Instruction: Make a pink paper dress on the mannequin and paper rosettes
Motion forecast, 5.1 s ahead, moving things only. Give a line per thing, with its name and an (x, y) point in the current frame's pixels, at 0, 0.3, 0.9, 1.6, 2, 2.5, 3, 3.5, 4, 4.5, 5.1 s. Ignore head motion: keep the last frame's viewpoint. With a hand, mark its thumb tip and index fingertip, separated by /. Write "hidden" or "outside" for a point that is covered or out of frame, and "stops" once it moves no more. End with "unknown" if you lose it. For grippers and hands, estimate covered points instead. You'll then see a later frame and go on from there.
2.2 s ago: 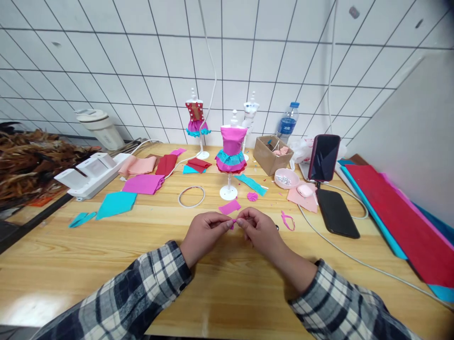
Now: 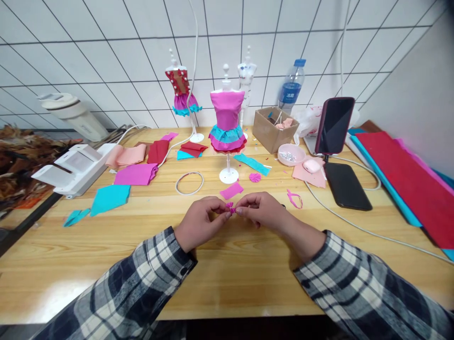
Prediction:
small pink paper rosette: (231, 208) (234, 210) (235, 215) (233, 213) (231, 217) (230, 212) (229, 201) (229, 205) (230, 202) (228, 204) (231, 207)
left hand: (231, 213)/(230, 215) (229, 215)/(229, 218) (231, 210)/(230, 212) (229, 205)/(229, 210) (231, 209)/(230, 213) (227, 204)/(223, 209) (230, 204)/(229, 206) (227, 208)/(228, 211) (226, 202)/(227, 200) (230, 205)/(228, 212) (233, 211)/(231, 212)
right hand: (234, 211)/(235, 213) (239, 212)/(238, 215) (239, 213)/(235, 217) (234, 209)/(233, 213) (236, 208)/(235, 210) (236, 213)/(237, 214) (233, 206)/(235, 206) (231, 212)/(228, 199) (235, 203)/(233, 202) (241, 209)/(229, 209) (234, 208)/(233, 209)

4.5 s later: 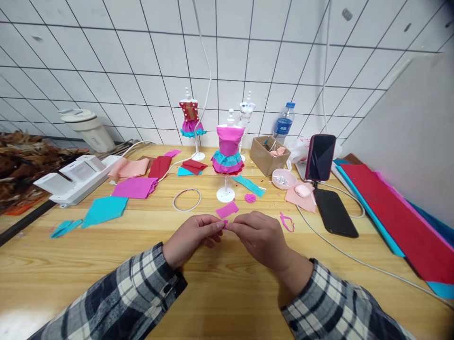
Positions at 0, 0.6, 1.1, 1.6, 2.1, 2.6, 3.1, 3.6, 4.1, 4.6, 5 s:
small pink paper rosette: (225, 224) (227, 226) (226, 228) (227, 233) (228, 230) (228, 227) (232, 238) stops
left hand: (227, 225)/(225, 231) (229, 231)/(227, 231) (228, 228)/(226, 230) (227, 233)/(224, 236) (228, 232)/(226, 235) (230, 230)/(227, 231) (224, 233)/(221, 233) (233, 239)/(232, 238) (231, 239)/(230, 238) (227, 237)/(231, 238) (228, 234)/(230, 237)
right hand: (237, 229)/(225, 228) (230, 228)/(229, 229) (231, 230)/(229, 230) (229, 232)/(228, 232) (228, 229)/(229, 230) (229, 227)/(232, 231) (233, 236)/(235, 239) (241, 230)/(239, 230) (237, 237)/(236, 237) (236, 237)/(236, 237) (236, 233)/(237, 236)

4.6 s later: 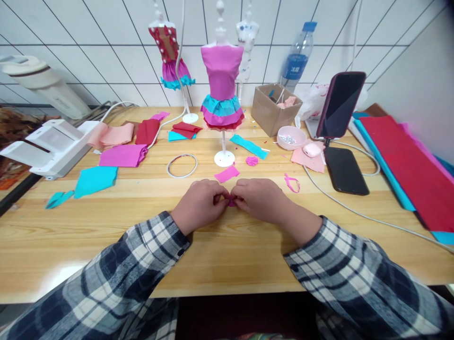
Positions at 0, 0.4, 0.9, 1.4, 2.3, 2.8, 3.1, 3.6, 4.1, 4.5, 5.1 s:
small pink paper rosette: (231, 201) (232, 200) (231, 201) (231, 203) (230, 191) (226, 189) (226, 189) (227, 187) stops
left hand: (225, 201)/(229, 201) (226, 198)/(228, 201) (227, 201)/(229, 202) (226, 202)/(230, 203) (229, 194)/(225, 192) (228, 192)/(222, 193) (230, 192)/(226, 187) (229, 188)/(224, 190) (227, 185)/(222, 186) (231, 189)/(228, 186) (224, 187)/(223, 187)
right hand: (235, 200)/(235, 200) (235, 197)/(236, 199) (234, 198)/(235, 199) (233, 198)/(235, 201) (225, 188)/(227, 195) (227, 186)/(228, 187) (229, 188)/(231, 190) (226, 186)/(226, 183) (224, 185)/(227, 187) (228, 181)/(231, 186) (226, 186)/(229, 188)

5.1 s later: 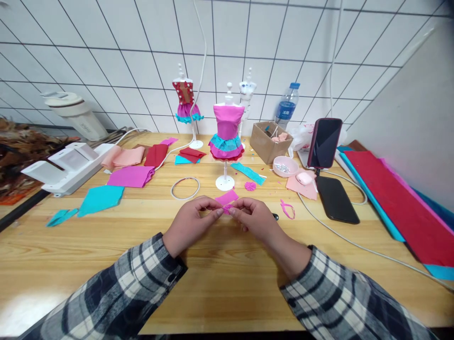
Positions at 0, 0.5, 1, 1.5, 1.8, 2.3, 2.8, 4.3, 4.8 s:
right hand: (227, 210)/(230, 212) (227, 209)/(228, 210) (229, 211)/(228, 213) (229, 210)/(228, 212) (233, 207)/(231, 198) (232, 213)/(232, 214) (227, 212)/(227, 213) stops

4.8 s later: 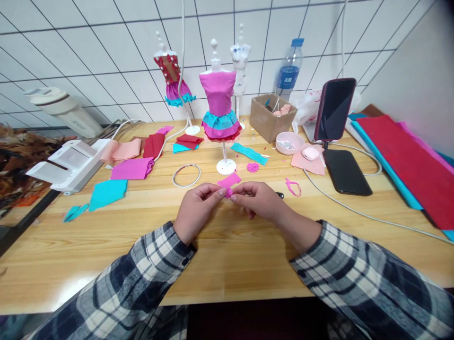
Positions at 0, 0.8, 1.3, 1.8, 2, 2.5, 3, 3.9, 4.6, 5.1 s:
small pink paper rosette: (228, 192) (231, 192) (231, 198) (229, 201) (231, 201) (237, 203) (235, 204) (234, 203) (234, 203) (234, 192)
left hand: (229, 191)/(226, 194) (232, 194)/(230, 194) (228, 196)/(228, 200) (230, 198)/(227, 202) (230, 197)/(228, 200) (236, 207)/(235, 206) (234, 204)/(233, 203) (233, 202)/(234, 202) (230, 202)/(233, 204) (231, 195)/(232, 187)
right hand: (230, 198)/(229, 198) (230, 196)/(235, 196) (243, 197)/(237, 204) (231, 199)/(229, 185) (232, 200)/(233, 187) (242, 198)/(238, 200) (241, 201)/(241, 202) (236, 202)/(238, 202) (236, 200)/(236, 202) (236, 192)/(234, 195)

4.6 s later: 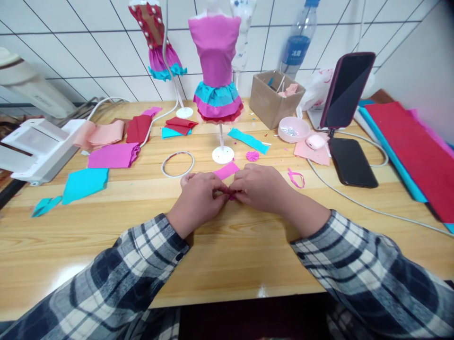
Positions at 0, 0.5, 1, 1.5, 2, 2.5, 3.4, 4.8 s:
small pink paper rosette: (231, 195) (232, 183) (224, 186) (227, 182) (228, 187) (226, 187) (228, 183) (224, 184)
left hand: (227, 194)/(230, 196) (229, 186)/(230, 177) (225, 182)/(223, 184) (230, 186)/(228, 180) (233, 192)/(229, 192) (233, 193)/(232, 194) (230, 189)/(226, 191) (223, 181)/(219, 185)
right hand: (234, 192)/(233, 194) (234, 183)/(232, 186) (232, 183)/(224, 174) (230, 184)/(231, 186) (231, 183)/(232, 187) (229, 185)/(232, 190) (230, 184)/(233, 184) (227, 184)/(227, 180)

